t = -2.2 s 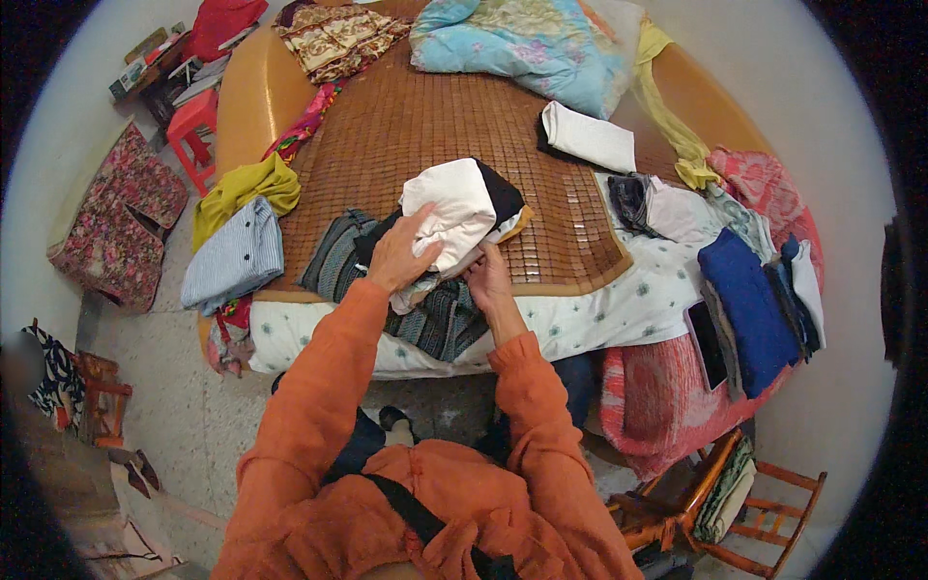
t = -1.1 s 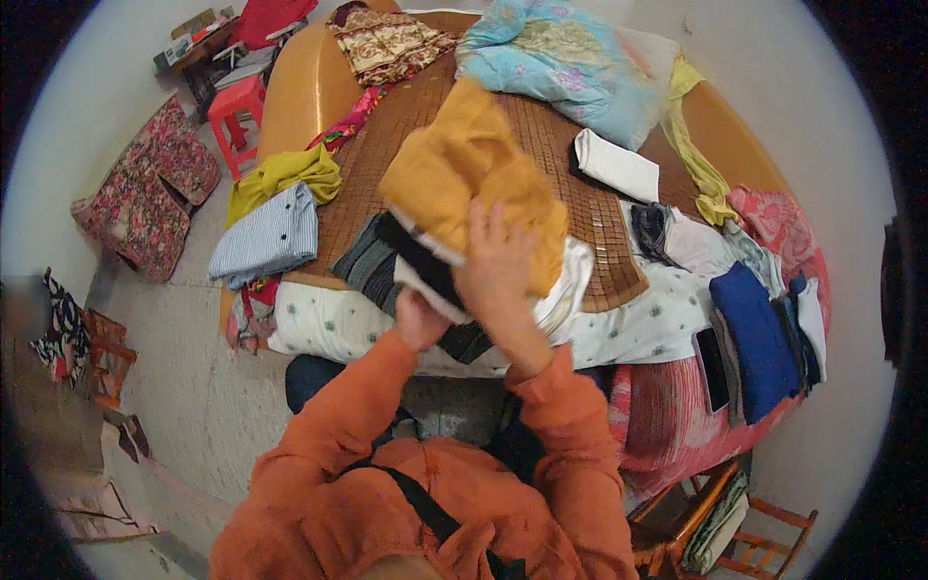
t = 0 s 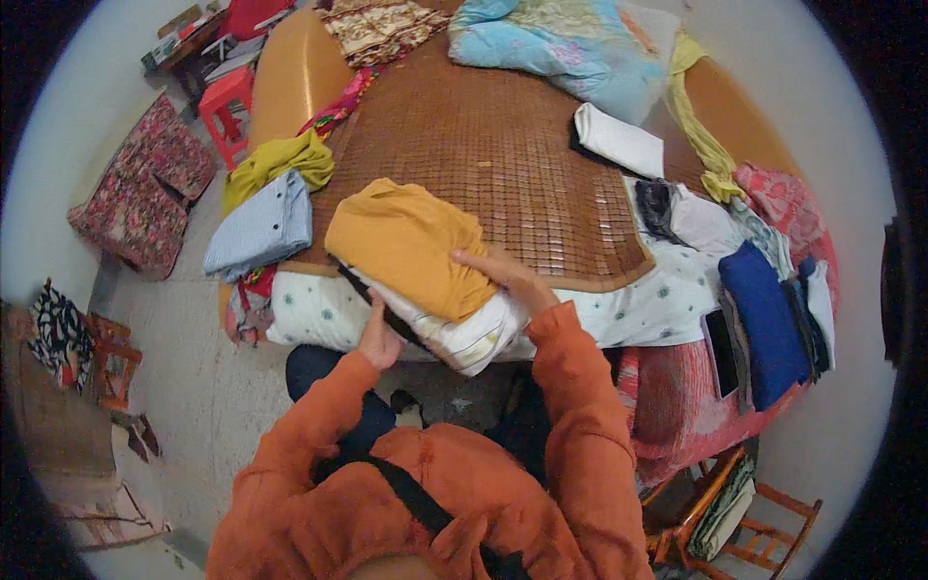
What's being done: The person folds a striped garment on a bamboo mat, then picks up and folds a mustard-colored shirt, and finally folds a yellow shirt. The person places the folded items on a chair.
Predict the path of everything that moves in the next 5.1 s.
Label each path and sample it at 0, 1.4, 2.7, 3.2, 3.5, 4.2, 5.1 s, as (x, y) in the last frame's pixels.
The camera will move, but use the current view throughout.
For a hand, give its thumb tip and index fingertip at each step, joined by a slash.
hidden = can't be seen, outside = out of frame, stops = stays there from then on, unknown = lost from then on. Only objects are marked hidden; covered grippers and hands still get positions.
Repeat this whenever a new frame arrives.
mustard-colored folded shirt: (406, 246) (390, 244) (511, 248) (482, 227) (482, 220) stops
clothes stack with white polka-dot garment: (457, 328) (379, 339) (437, 374) (424, 289) (454, 282) stops
left hand: (372, 289)/(405, 284) (329, 309)/(350, 307) (409, 276)/(433, 284) (390, 268)/(409, 270) (432, 258)/(420, 226) (460, 270)/(466, 256) (458, 273)/(469, 264)
right hand: (462, 253)/(451, 256) (420, 272)/(406, 271) (536, 315)/(538, 285) (503, 258)/(501, 250) (529, 268)/(550, 256) (519, 276)/(520, 262) (529, 225)/(530, 226)

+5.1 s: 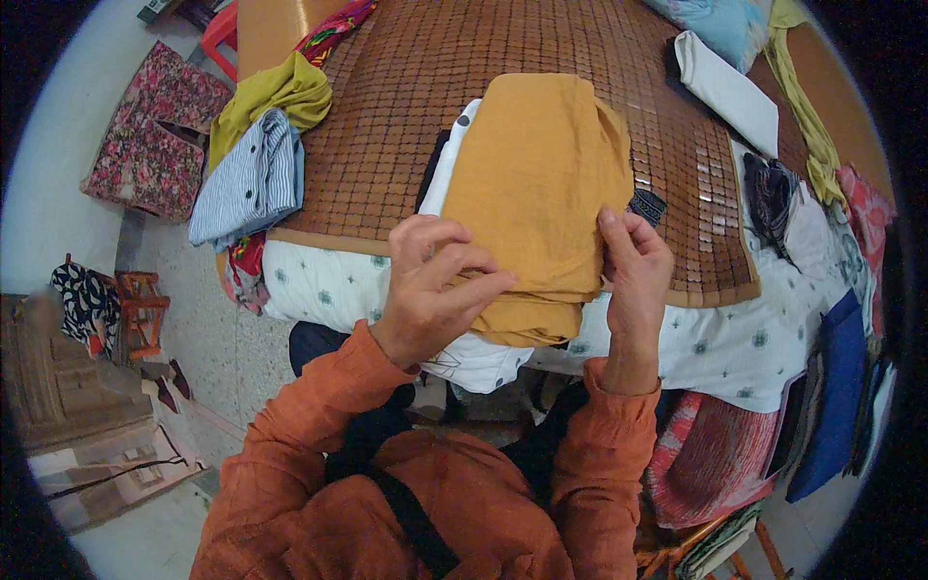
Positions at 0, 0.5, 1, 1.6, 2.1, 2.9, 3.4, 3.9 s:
mustard-colored folded shirt: (536, 200) (541, 198) (538, 196) (542, 193) (553, 187) (549, 176) (542, 189) (547, 193)
left hand: (488, 286)/(504, 282) (486, 290)/(505, 286) (484, 293)/(506, 285) (514, 277)/(510, 222) (453, 177)/(488, 179) (488, 236)/(540, 175) (481, 264)/(489, 218) (486, 275)/(504, 233)
right hand: (609, 214)/(608, 213) (646, 221)/(634, 202) (650, 225)/(621, 186) (653, 212)/(618, 171) (438, 291)/(433, 224) (488, 277)/(530, 217) (597, 230)/(571, 203) (622, 242)/(594, 208)

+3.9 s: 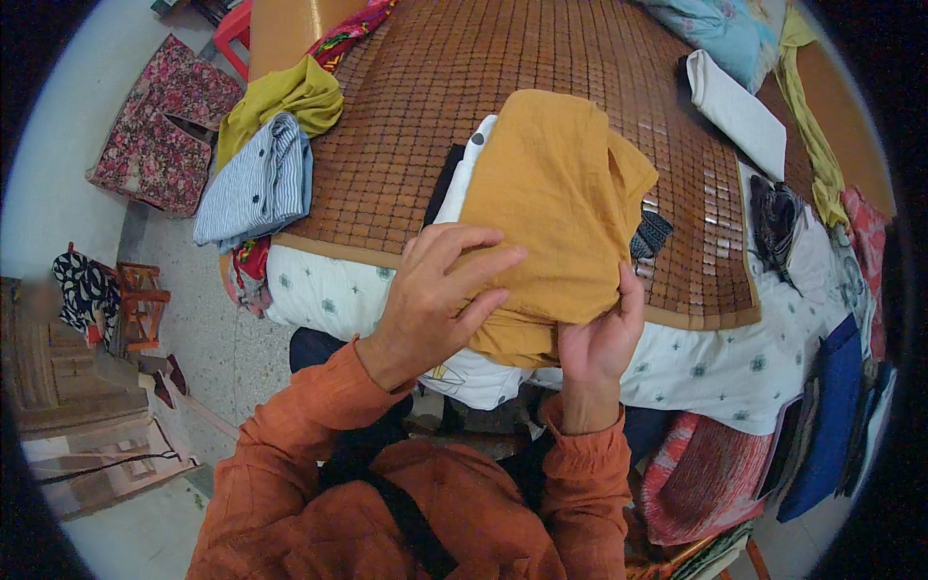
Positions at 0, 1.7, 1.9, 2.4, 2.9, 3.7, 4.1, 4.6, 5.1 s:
left hand: (493, 295)/(514, 255) (490, 288)/(483, 285) unknown
right hand: (629, 266)/(603, 231) (632, 274)/(616, 239) (629, 272)/(607, 237) (630, 271)/(609, 231) (615, 267)/(601, 227) (626, 269)/(614, 231) (647, 268)/(640, 246) (636, 272)/(628, 255) (632, 287)/(637, 276)

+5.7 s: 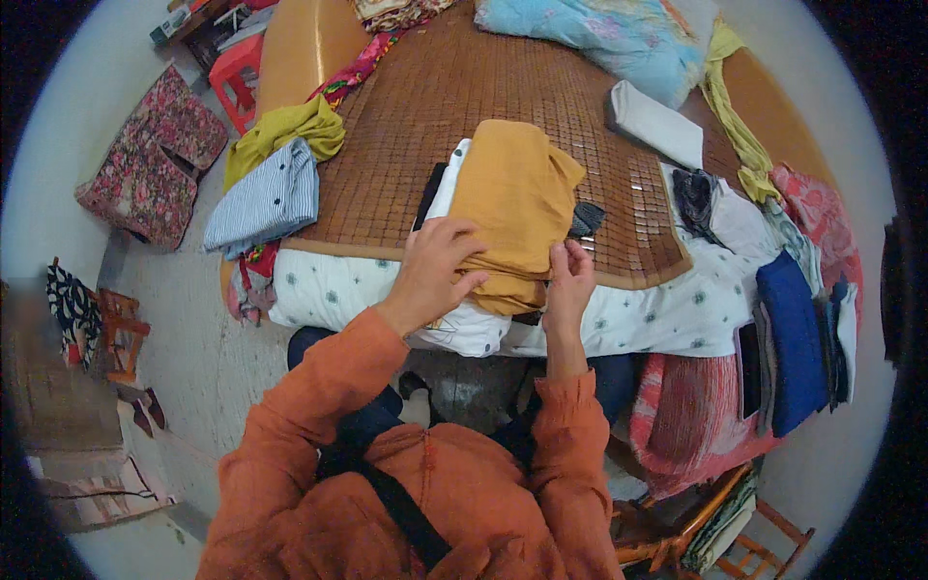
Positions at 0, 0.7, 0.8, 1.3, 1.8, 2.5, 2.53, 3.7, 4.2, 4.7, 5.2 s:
mustard-colored folded shirt: (515, 210) (517, 212) (518, 213) (464, 86) (361, 193) stops
clothes stack with white polka-dot garment: (467, 326) (467, 326) (467, 326) (467, 326) (467, 326) (461, 238) (461, 237) (501, 273) (677, 411) (793, 554) (735, 545)
left hand: (479, 277)/(479, 242) (501, 217)/(491, 191) (511, 220)/(512, 199) (398, 78)/(429, 74) (366, 223)/(350, 201) (473, 231)/(422, 205) (472, 229)/(423, 205) (473, 284)/(481, 282) (583, 411)/(591, 363) (678, 521)/(728, 453) (605, 459)/(636, 408)
right hand: (558, 247)/(565, 241) (529, 262)/(538, 244) (531, 263)/(540, 244) (571, 282)/(582, 266) (545, 282)/(560, 270) (520, 231)/(518, 232) (522, 228)/(515, 232) (528, 267)/(514, 260) (650, 414)/(661, 360) (783, 558)/(788, 562) (712, 534)/(722, 536)

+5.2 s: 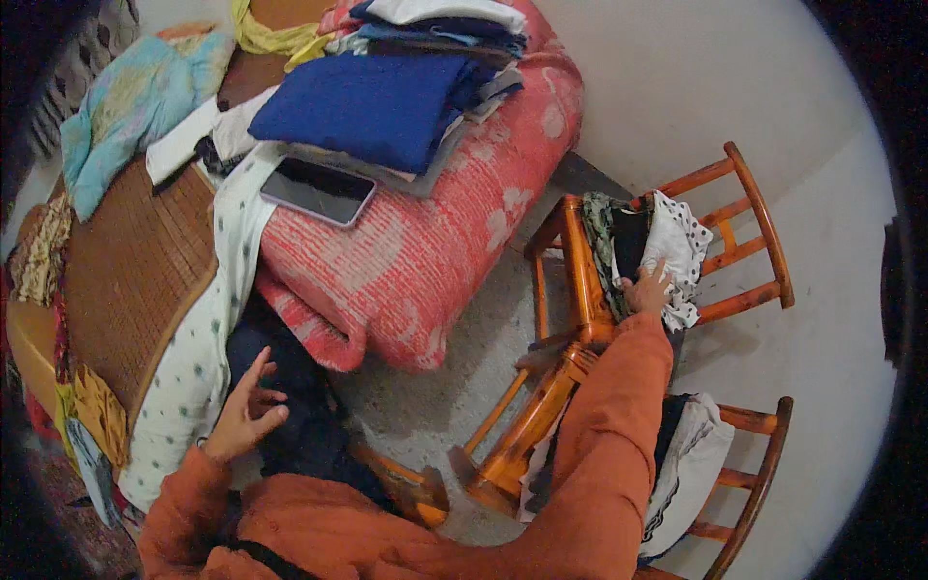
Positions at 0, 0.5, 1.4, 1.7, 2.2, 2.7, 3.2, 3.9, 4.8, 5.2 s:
folded white and black garments: (181, 141) (181, 141) (181, 141) (181, 141) (181, 141) (193, 139) (146, 211) (172, 345) (653, 22) (696, 239)
left hand: (288, 414)/(268, 351) (286, 421)/(280, 378) (162, 368)/(141, 352) (162, 372)/(142, 353) (162, 379)/(144, 357) (164, 381)/(146, 360) (161, 375)/(143, 356) (165, 397)/(166, 382) (239, 510)/(252, 492) (242, 506)/(253, 493)
right hand: (633, 282)/(648, 269) (645, 266)/(659, 258) (209, 182)/(210, 182) (204, 185)/(207, 186) (192, 174)/(195, 179) (191, 165)/(194, 168) (172, 234)/(175, 239) (190, 365)/(192, 363) (710, 93)/(684, 60) (702, 249)/(699, 260)

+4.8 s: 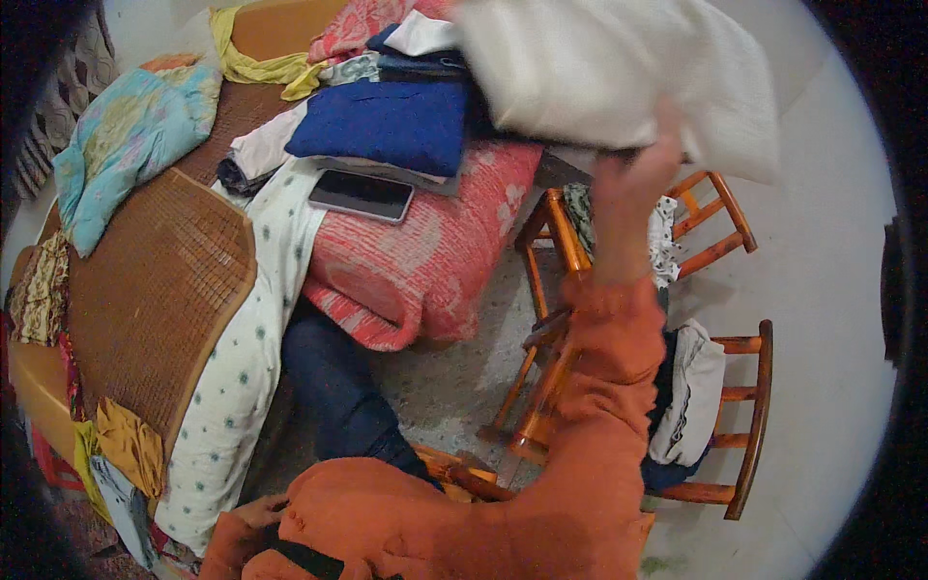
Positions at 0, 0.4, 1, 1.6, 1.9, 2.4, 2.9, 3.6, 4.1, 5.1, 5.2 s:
folded white and black garments: (616, 75) (659, 209) (646, 214) stops
folded pale pink and dark striped garments: (261, 151) (261, 151) (261, 151) (261, 151) (261, 151) (261, 151) (268, 148) (184, 222) (690, 206) hidden hidden
left hand: (295, 515)/(302, 497) (297, 510)/(303, 498) (305, 519)/(306, 493) (301, 559)/(304, 563) (310, 556)/(308, 553) (249, 461)/(201, 430) (256, 465)/(211, 438) (249, 459)/(196, 429) (281, 434)/(253, 403) (277, 442)/(239, 411) (251, 452)/(209, 427)
right hand: (649, 107)/(633, 86) (666, 216)/(665, 227) (627, 202)/(646, 208) (207, 565)/(177, 566) (164, 474)/(157, 475) (278, 155)/(277, 167) (277, 140)/(277, 150) (218, 197)/(212, 205) (751, 243)/(730, 224) (328, 209)/(316, 194) (245, 306)/(234, 297)

